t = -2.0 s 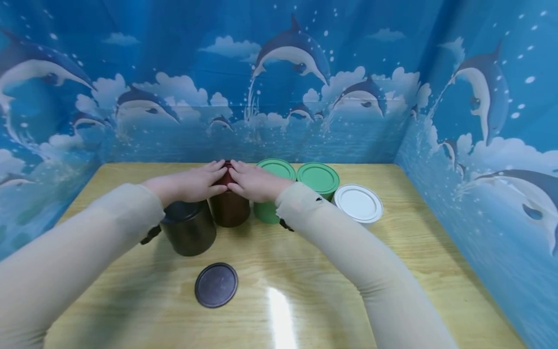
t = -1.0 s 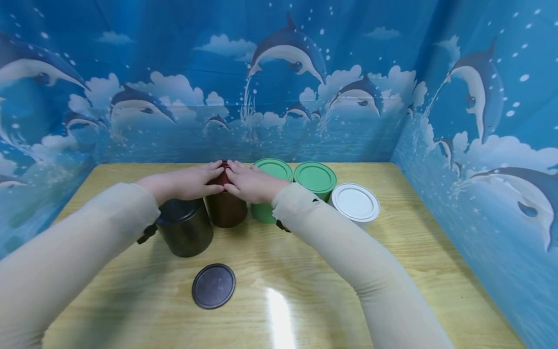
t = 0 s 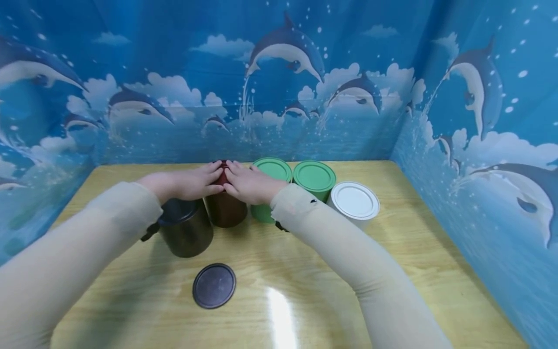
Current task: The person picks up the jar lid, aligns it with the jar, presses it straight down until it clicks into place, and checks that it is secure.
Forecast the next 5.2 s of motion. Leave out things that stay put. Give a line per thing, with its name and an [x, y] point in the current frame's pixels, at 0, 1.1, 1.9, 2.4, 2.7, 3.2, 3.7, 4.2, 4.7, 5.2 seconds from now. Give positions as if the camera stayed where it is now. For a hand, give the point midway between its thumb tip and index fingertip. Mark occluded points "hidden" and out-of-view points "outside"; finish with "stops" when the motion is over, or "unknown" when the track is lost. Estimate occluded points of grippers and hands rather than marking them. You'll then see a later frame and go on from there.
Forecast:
left hand: [224, 178] [223, 179] [225, 182] [221, 178] [222, 179] [220, 178] [216, 186] stops

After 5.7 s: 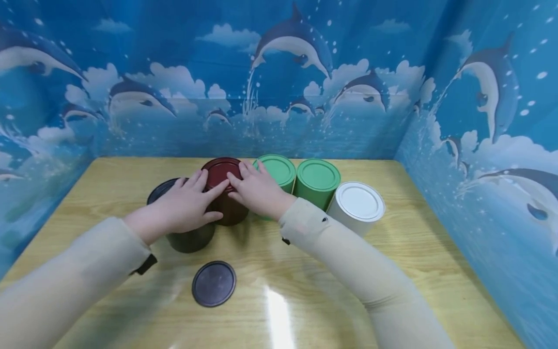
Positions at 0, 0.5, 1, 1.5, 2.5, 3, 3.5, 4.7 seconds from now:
left hand: [225, 198] [225, 198] [229, 184] [231, 183] [227, 182] [227, 184] [225, 190] [225, 206]

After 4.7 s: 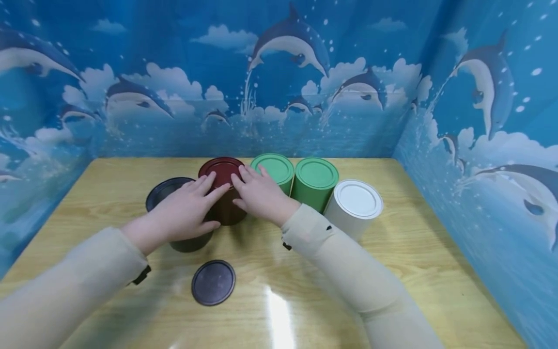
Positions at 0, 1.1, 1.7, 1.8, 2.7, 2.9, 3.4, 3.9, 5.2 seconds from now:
black jar lid: [214, 282] [214, 282] [214, 282] [214, 282] [214, 282] [214, 282] [214, 282] [213, 283] [216, 263]
left hand: [224, 205] [215, 202] [208, 219] [207, 224] [206, 273] [206, 279] [210, 288] [210, 290] [212, 271]
right hand: [231, 190] [231, 191] [235, 203] [236, 207] [235, 242] [232, 252] [222, 281] [221, 286] [225, 265]

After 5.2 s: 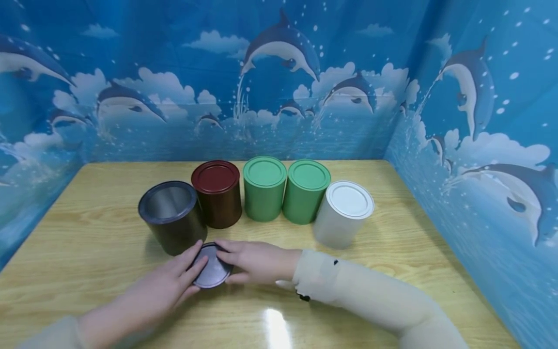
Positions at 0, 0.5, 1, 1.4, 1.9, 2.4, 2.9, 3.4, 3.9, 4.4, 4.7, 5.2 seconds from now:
black jar lid: [209, 266] [203, 251] [197, 241] [191, 234] [183, 224] [176, 214] [171, 208] [166, 204] stops
left hand: [205, 274] [199, 261] [192, 254] [187, 247] [180, 235] [173, 225] [168, 219] [166, 213] [163, 211] unknown
right hand: [219, 267] [215, 254] [210, 243] [205, 237] [197, 227] [188, 217] [180, 211] [175, 206] stops

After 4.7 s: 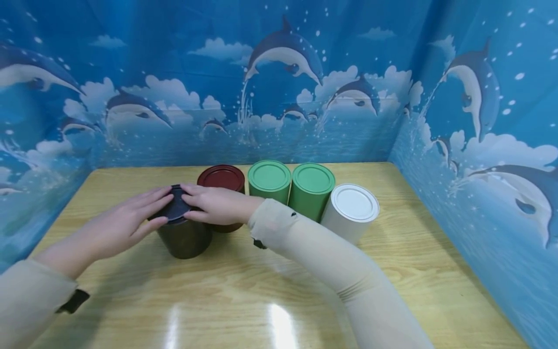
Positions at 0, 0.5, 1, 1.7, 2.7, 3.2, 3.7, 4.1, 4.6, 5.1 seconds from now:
left hand: [171, 209] [174, 205] [174, 206] [174, 206] [177, 216] [178, 215] [176, 216] stops

